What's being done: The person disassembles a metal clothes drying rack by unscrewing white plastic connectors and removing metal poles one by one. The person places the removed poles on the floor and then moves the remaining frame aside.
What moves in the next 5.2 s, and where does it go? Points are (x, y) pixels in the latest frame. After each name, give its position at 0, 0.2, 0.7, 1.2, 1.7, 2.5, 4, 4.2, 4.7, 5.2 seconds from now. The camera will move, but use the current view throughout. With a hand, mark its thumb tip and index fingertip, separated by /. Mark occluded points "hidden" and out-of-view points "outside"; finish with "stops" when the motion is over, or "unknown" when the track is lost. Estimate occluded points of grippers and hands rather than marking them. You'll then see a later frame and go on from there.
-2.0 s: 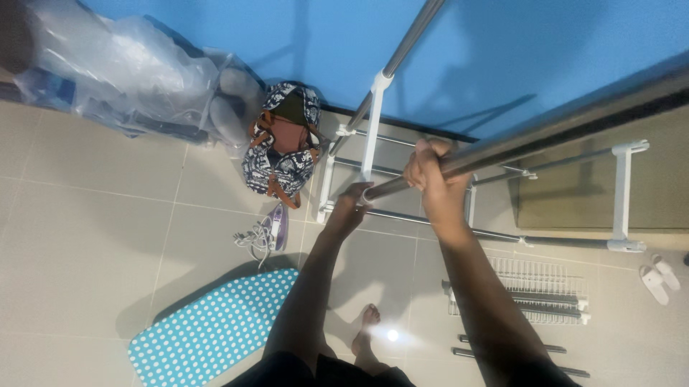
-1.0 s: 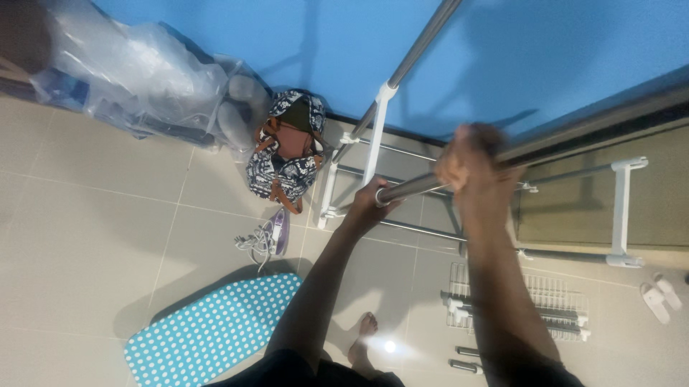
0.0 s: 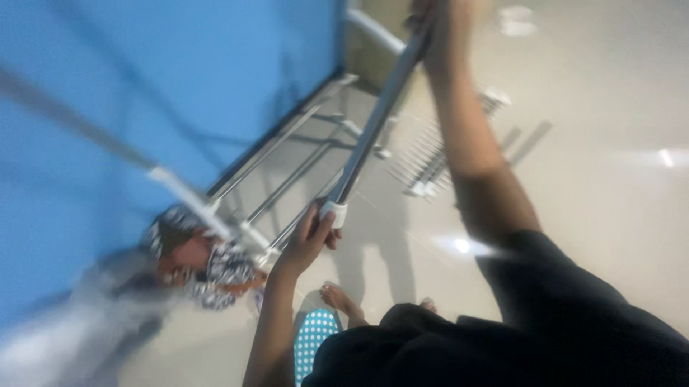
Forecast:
shorter steel pole with white collar: (379, 116) (483, 127) (655, 231) (633, 181) (550, 175) (495, 191) (515, 177) stops
left hand: (334, 215)/(337, 205) (419, 222)/(416, 220) (528, 287)/(543, 264) (573, 225)/(561, 223) (476, 201)/(473, 202) (469, 195)/(466, 185) (494, 199)/(488, 190) (511, 234)/(502, 225) (520, 272)/(507, 261) (400, 364)/(392, 349)
right hand: outside/(454, 0) (544, 69)/(525, 76) (586, 278)/(583, 266) (571, 222)/(574, 223) (517, 205)/(531, 202) (480, 204)/(491, 200) (530, 187)/(517, 183) (561, 211)/(546, 210) (551, 244)/(538, 244) (449, 302)/(437, 301)

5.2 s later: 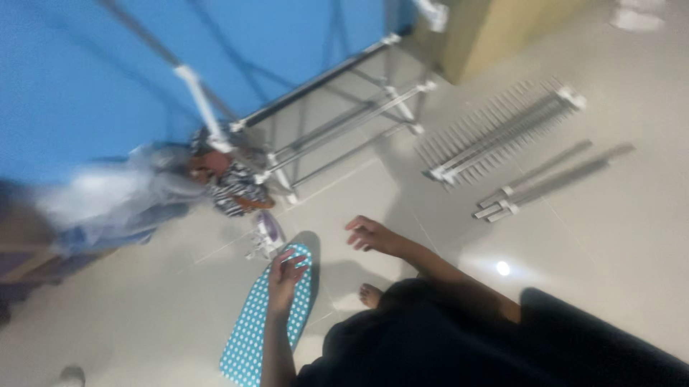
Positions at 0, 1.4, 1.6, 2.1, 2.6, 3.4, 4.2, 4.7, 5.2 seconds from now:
long steel pole with white collar: (135, 29) (135, 29) (135, 29) outside outside outside outside outside outside
left hand: (292, 260)/(294, 250) (187, 110)/(179, 103) (187, 85)/(173, 76) (189, 71)/(181, 61) (192, 63)/(172, 58) (184, 77)/(179, 64) (191, 72)/(183, 64) (200, 74)/(186, 64) (193, 61)/(175, 58)
right hand: (354, 230)/(349, 229) (195, 56)/(197, 51) (155, 40)/(159, 19) (116, 20)/(130, 27) (119, 17)/(131, 26) (116, 16)/(127, 23) (100, 2)/(114, 11) stops

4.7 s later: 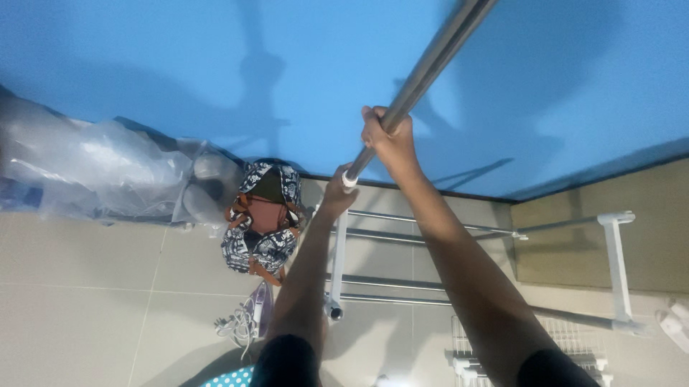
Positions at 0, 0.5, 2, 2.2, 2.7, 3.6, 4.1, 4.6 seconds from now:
long steel pole with white collar: (422, 77) (427, 76) (407, 92) (404, 95) (414, 80) outside outside outside
left hand: (356, 188)/(349, 164) (365, 178)/(347, 159) (370, 173)/(357, 171) (369, 167)/(359, 164) (382, 164)/(372, 145) (543, 367)/(528, 358) outside outside
right hand: (364, 109)/(370, 136) (364, 112)/(370, 138) (360, 123)/(366, 133) (358, 140)/(362, 136) (386, 101)/(394, 96) outside outside outside

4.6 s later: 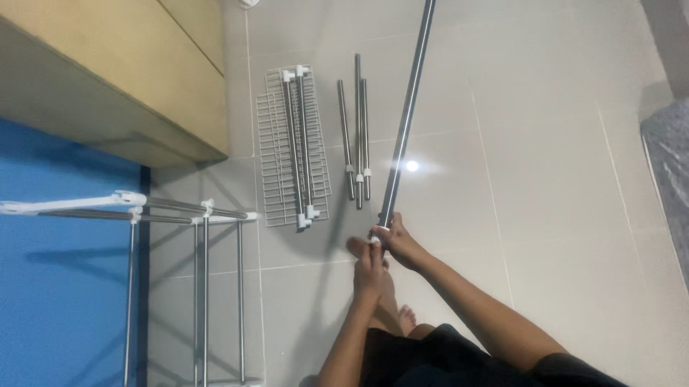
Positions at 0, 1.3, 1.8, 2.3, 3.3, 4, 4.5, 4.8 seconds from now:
long steel pole with white collar: (407, 118) (381, 152) (376, 156) (375, 120) stops
left hand: (377, 246)/(378, 247) (390, 195)/(383, 196) (381, 197)/(374, 202) (372, 199)/(367, 199) (416, 354)/(411, 344) outside outside outside
right hand: (375, 227)/(382, 221) (379, 170)/(384, 166) (378, 172)/(385, 166) (410, 158)/(409, 148) (381, 249)/(381, 255) outside (361, 347)/(359, 351) (362, 328)/(356, 331)

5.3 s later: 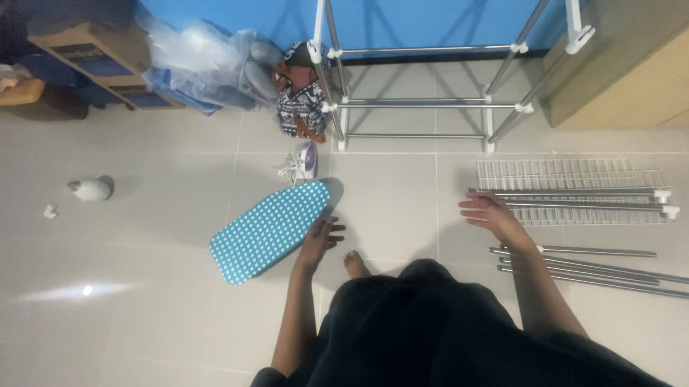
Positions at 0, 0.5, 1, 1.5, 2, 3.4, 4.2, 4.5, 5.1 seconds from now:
left hand: (329, 221)/(336, 219) (275, 185)/(284, 184) (290, 163)/(298, 164) (340, 105)/(345, 108) (352, 85)/(353, 88) (313, 56)/(304, 54) (311, 57)/(305, 61) (310, 55)/(307, 61) (310, 63)/(306, 66)
right hand: (481, 204)/(469, 195) (405, 163)/(398, 159) (437, 153)/(430, 153) (518, 111)/(511, 113) (483, 100)/(481, 100) (571, 40)/(582, 38) (568, 34)/(573, 37) (573, 33)/(576, 36) (568, 38)/(572, 42)

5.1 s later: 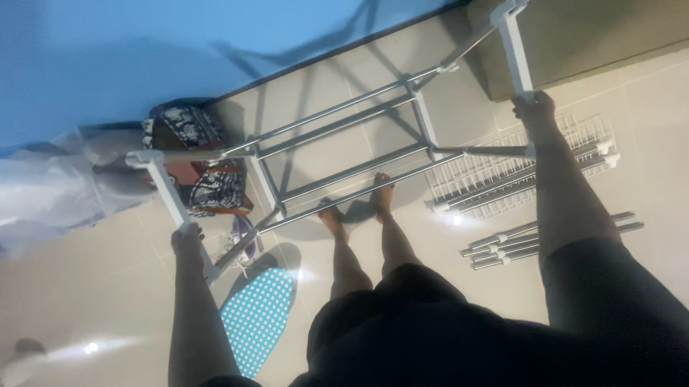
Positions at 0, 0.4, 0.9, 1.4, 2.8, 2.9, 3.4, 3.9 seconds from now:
metal drying rack frame with white connectors: (344, 154) (345, 151) (345, 152) (346, 149) (343, 149) (349, 151) (368, 176) (428, 223)
left hand: (193, 222)/(189, 223) (193, 222)/(188, 226) (193, 223)/(187, 226) (196, 223)/(191, 226) (198, 200)/(201, 201) (210, 183)/(212, 184) unknown
right hand: (515, 96)/(519, 96) (513, 99)/(524, 97) (514, 101)/(524, 100) (515, 100)/(526, 98) (511, 100)/(523, 93) (512, 103)/(524, 97) (582, 151)/(591, 145) (687, 185)/outside

